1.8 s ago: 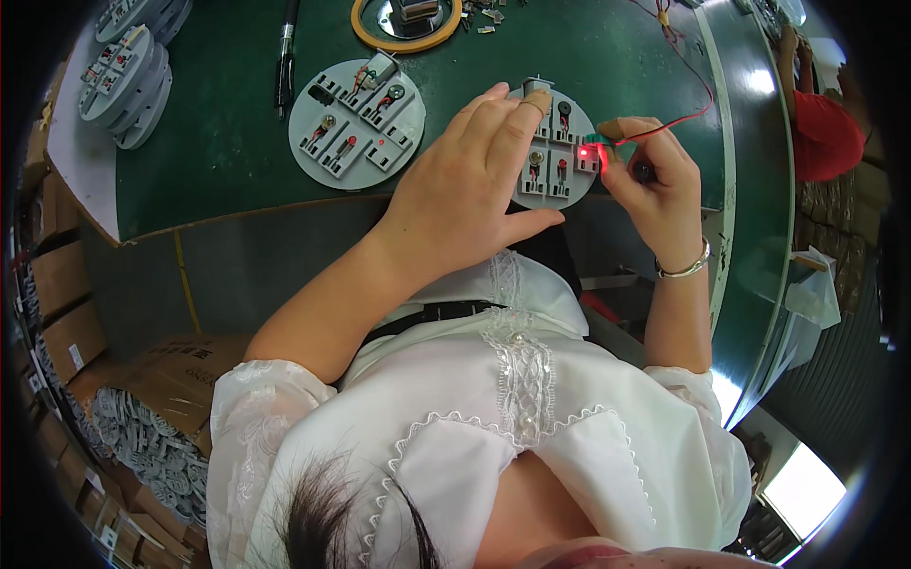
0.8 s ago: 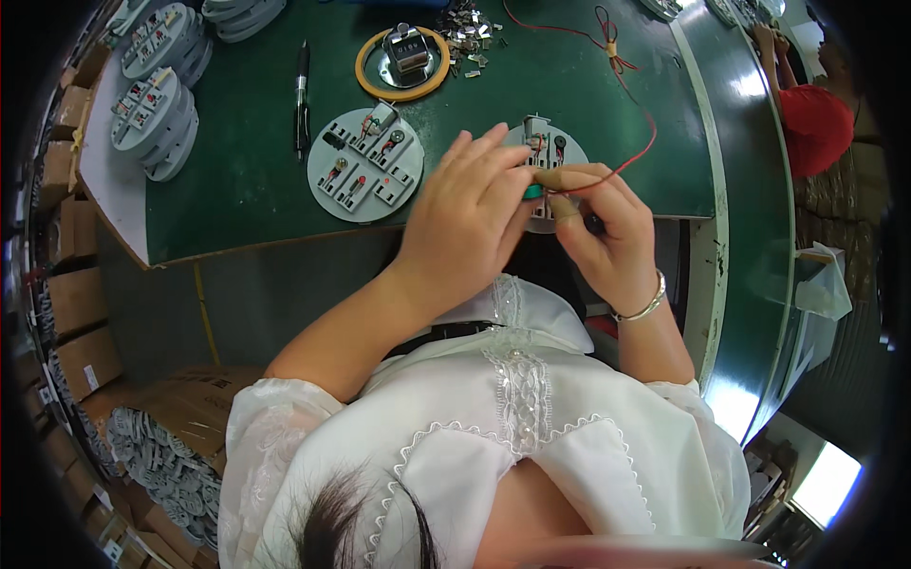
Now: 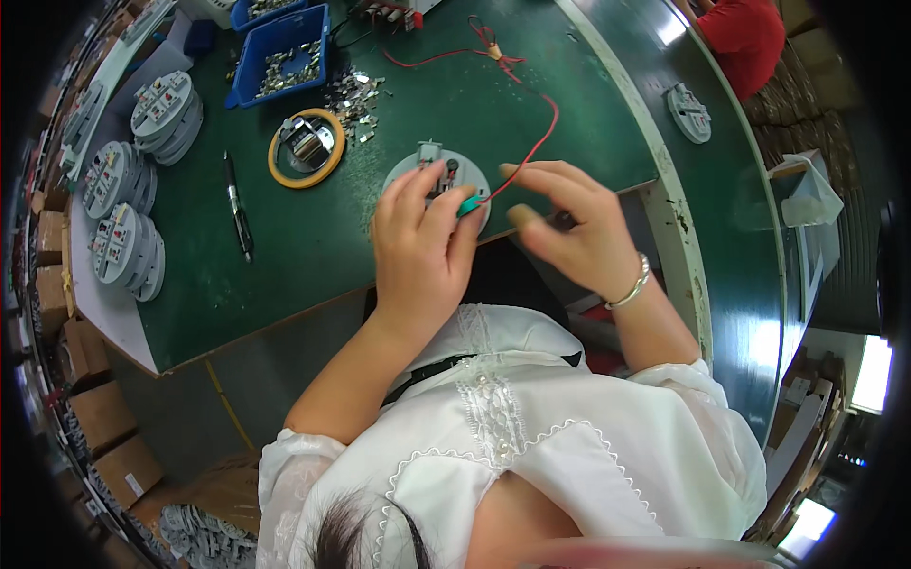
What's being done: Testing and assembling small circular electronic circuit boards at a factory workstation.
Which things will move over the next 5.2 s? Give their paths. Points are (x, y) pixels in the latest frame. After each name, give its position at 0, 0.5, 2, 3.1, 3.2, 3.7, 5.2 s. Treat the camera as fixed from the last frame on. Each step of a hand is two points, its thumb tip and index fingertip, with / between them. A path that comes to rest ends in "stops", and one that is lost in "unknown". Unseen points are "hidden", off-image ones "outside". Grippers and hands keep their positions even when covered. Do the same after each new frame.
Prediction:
green test connector with red wire: (470, 205) (477, 179) (430, 247) (469, 199) (471, 198) (485, 210) (285, 212)
round gray circuit board: (437, 196) (428, 204) (350, 264) (345, 268) (346, 267) (354, 262) (676, 82)
small dark-handled screwdriver: (564, 220) (531, 189) (432, 273) (480, 224) (483, 223) (499, 234) hidden
left hand: (468, 217)/(463, 190) (341, 157)/(289, 111) (410, 282)/(349, 209) (420, 284)/(359, 208) (420, 284)/(359, 207) (428, 280)/(373, 203) (270, 213)/(262, 183)
right hand: (531, 210)/(521, 175) (478, 198)/(474, 170) (407, 267)/(391, 249) (453, 226)/(448, 207) (454, 223)/(448, 204) (467, 231)/(457, 211) (667, 103)/(671, 81)

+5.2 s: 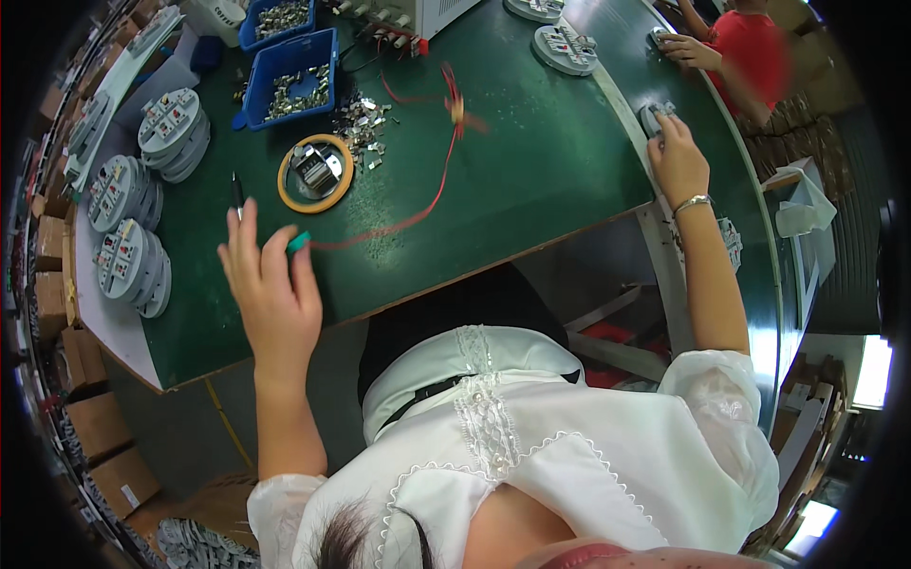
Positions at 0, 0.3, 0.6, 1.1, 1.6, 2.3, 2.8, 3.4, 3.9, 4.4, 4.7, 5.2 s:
green test connector with red wire: (298, 243) (296, 253) (294, 261) (294, 261) (294, 261) (294, 261) (294, 261) (294, 261) (284, 242) (448, 279) (463, 240) (451, 255)
round gray circuit board: (658, 121) (697, 315) stops
round gray circuit board: (537, 6) (537, 6) outside (517, 88) (480, 252) (417, 272) (406, 284) (462, 268) (453, 252) (453, 252) (451, 258) (452, 261)
round gray circuit board: (565, 50) (560, 39) (572, 67) (591, 122) (571, 236) (571, 210) (536, 234) (555, 201) stops
small dark-handled screwdriver: hidden hidden hidden hidden hidden (586, 303) (597, 292) hidden hidden (475, 297) (501, 247) (477, 276)
left hand: (288, 250)/(281, 224) (325, 256)/(329, 220) (462, 273)/(474, 240) (466, 277)/(466, 245) (485, 289)/(494, 255) (413, 300)/(405, 257) (420, 318)/(406, 268) (462, 304)/(478, 268) (307, 282)/(312, 253) (423, 267)/(424, 245) (449, 300)/(421, 239) (443, 320)/(399, 253)
right hand: (654, 135)/(658, 113) (564, 44)/(568, 18) (527, 0)/outside (547, 127)/(539, 96) (562, 271)/(566, 232) (601, 234)/(586, 236) (574, 271)/(564, 244) (556, 252)/(560, 217) (543, 246)/(548, 207) (437, 303)/(432, 276) (461, 259)/(458, 238) (446, 270)/(440, 257)

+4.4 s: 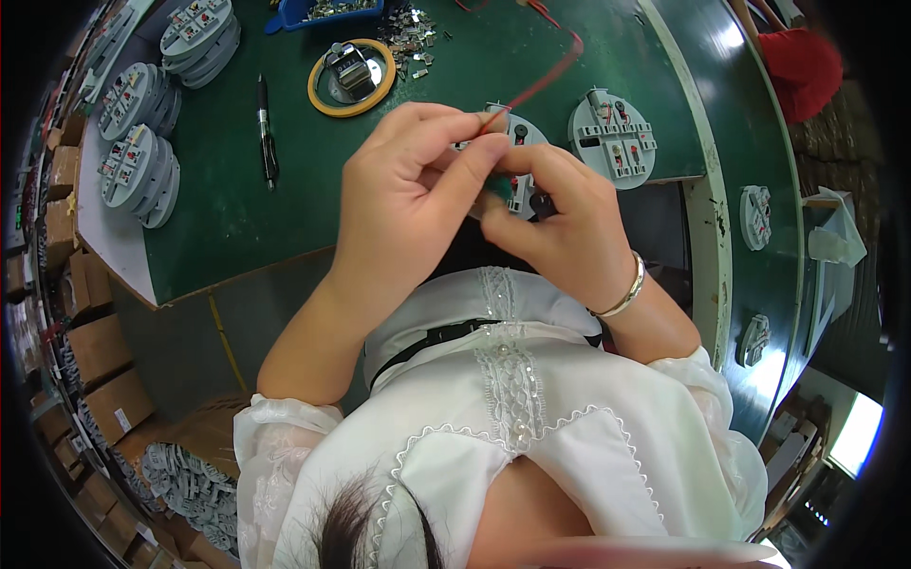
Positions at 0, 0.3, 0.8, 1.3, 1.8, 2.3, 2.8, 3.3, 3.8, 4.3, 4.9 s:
green test connector with red wire: (500, 186) (521, 148) (504, 161) (475, 160) (487, 204) (496, 209) (528, 193) (553, 155) (554, 175) (644, 118) (603, 111)
round gray circuit board: (501, 165) (500, 168) (497, 175) (486, 181) (490, 184) (490, 183) (492, 179) (498, 171) (509, 164) (518, 158) (510, 153)
round gray circuit board: (612, 141) (612, 141) (612, 141) (612, 141) (612, 141) (612, 141) (612, 141) (612, 141) (612, 141) (621, 133) (592, 131)
small dark-handled screwdriver: (542, 205) (578, 155) (543, 183) (508, 186) (519, 233) (522, 243) (561, 226) (587, 186) (593, 200) (684, 135) (652, 132)
left hand: (486, 144)/(490, 118) (502, 207)/(482, 117) (483, 238)/(446, 138) (471, 250)/(424, 144) (469, 248)/(429, 148) (466, 245)/(429, 150) (477, 245)/(440, 151) (488, 233)/(457, 136) (504, 220)/(484, 127) (527, 212)/(512, 112) (535, 214)/(494, 106)
right hand: (490, 205)/(491, 166) (524, 161)/(523, 135) (502, 171)/(498, 152) (477, 181)/(471, 156) (481, 226)/(474, 197) (488, 239)/(478, 206) (514, 216)/(512, 193) (544, 174)/(543, 148) (558, 187)/(552, 162) (656, 127)/(651, 106) (625, 121)/(627, 102)

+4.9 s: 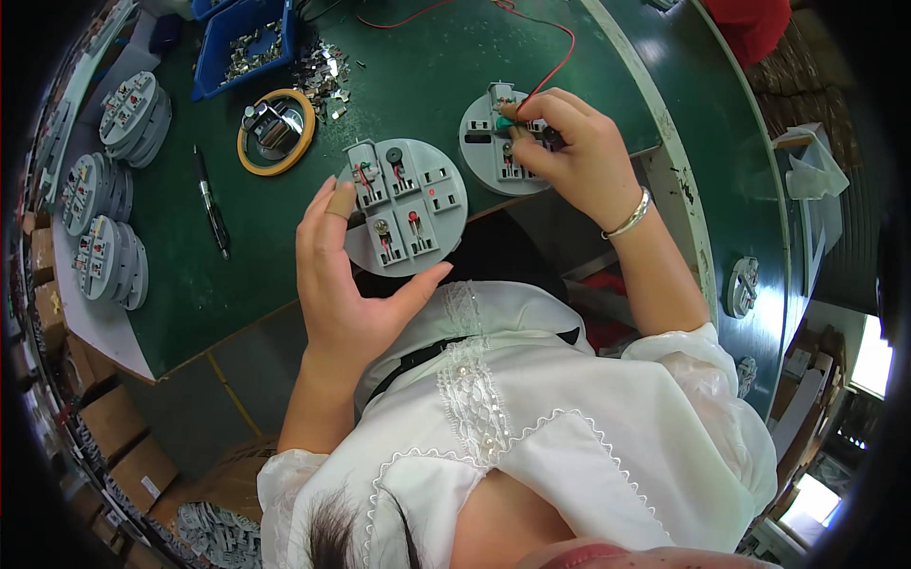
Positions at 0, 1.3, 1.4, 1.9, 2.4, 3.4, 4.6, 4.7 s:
green test connector with red wire: (504, 124) (517, 121) (509, 113) (496, 179) (527, 128) (506, 160) stops
round gray circuit board: (401, 206) (719, 157) stops
round gray circuit board: (508, 141) (523, 141) (511, 136) (501, 144) (488, 150) (472, 154) (686, 36) (674, 36)
small dark-handled screwdriver: (552, 138) (560, 135) (569, 129) (562, 193) (592, 141) (569, 170) (709, 97) (707, 100)
left hand: (433, 267)/(348, 184) (532, 196)/(490, 89) (524, 189)/(484, 95) (502, 195)/(474, 111) (494, 204)/(465, 123) (488, 206)/(452, 128) (268, 117)/(220, 82) (257, 118)/(212, 85)
right hand: (518, 135)/(515, 113) (524, 138)/(520, 107) (519, 142)/(515, 111) (513, 191)/(512, 163) (547, 141)/(546, 116) (537, 166)/(527, 144) (709, 42)/(700, 52) (694, 46)/(690, 64)

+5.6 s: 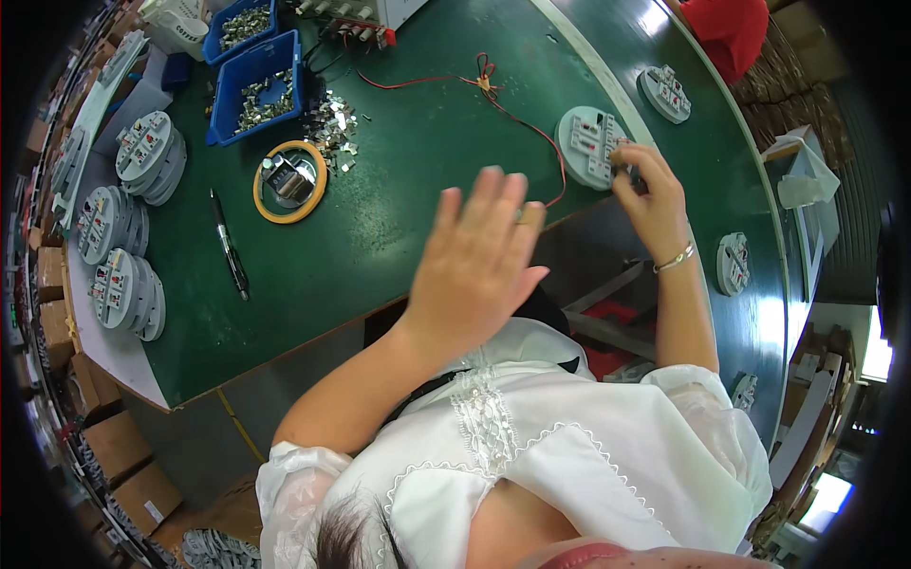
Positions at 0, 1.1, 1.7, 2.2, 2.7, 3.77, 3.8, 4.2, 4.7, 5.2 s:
green test connector with red wire: hidden hidden (508, 203) (463, 222) (434, 228) (465, 266) (465, 269) (468, 271) (506, 212) (507, 209)
round gray circuit board: (592, 147) (443, 213) (368, 259) (409, 261) (412, 261) (426, 254) (427, 253) (434, 247) hidden hidden
small dark-handled screwdriver: (636, 181) (546, 228) (540, 228) (489, 241) (448, 257) (461, 305) (462, 305) (466, 305) (506, 250) (512, 246)
left hand: (531, 264)/(528, 200) (442, 228)/(444, 197) (397, 273)/(364, 232) (438, 302)/(395, 232) (439, 305)/(385, 239) stops
right hand: (618, 169)/(615, 150) (509, 230)/(507, 202) (498, 222)/(499, 197) (452, 242)/(450, 221) (423, 259)/(415, 237) (434, 303)/(423, 285) (437, 302)/(426, 284) (449, 297)/(435, 282) (477, 248)/(473, 225) (478, 246)/(474, 225)

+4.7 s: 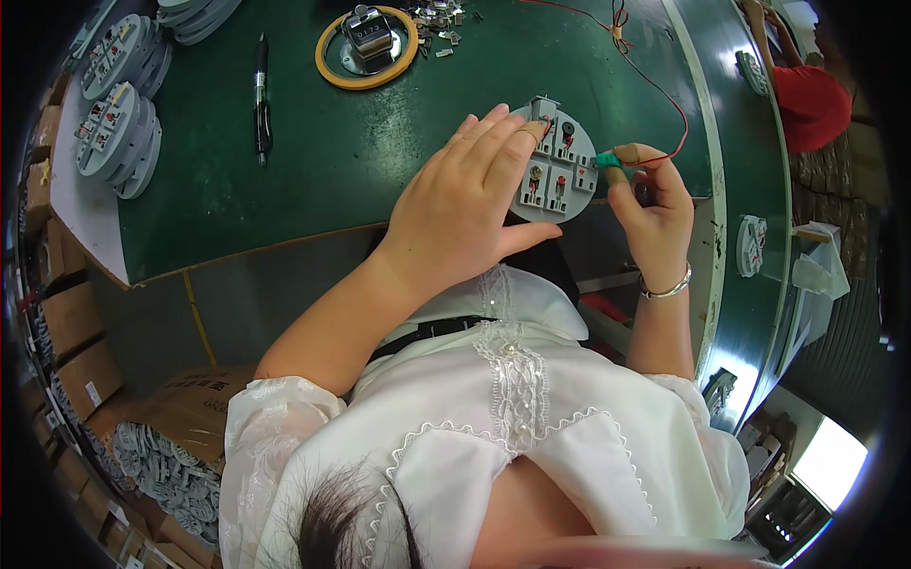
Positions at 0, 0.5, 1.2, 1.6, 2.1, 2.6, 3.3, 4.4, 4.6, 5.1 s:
green test connector with red wire: (605, 161) (603, 159) (591, 153) (591, 158) (577, 178) (625, 150) stops
round gray circuit board: hidden hidden (543, 161) (547, 162) (538, 157) (536, 126) (817, 204) stops
round gray circuit board: (752, 73) (752, 73) (752, 73) (752, 73) (752, 73) (752, 73) (752, 73) (764, 79) (611, 76) (449, 135)
small dark-handled screwdriver: (642, 192) (648, 191) (633, 180) (633, 185) (612, 205) hidden hidden hidden hidden hidden
right hand: (609, 178)/(615, 151) (609, 176)/(615, 152) (597, 171)/(602, 149) (601, 175)/(603, 152) (580, 186)/(584, 171) (731, 146)/(728, 122) (806, 167)/(805, 175) (746, 116)/(760, 132) (602, 185)/(613, 174) (477, 195)/(463, 142)

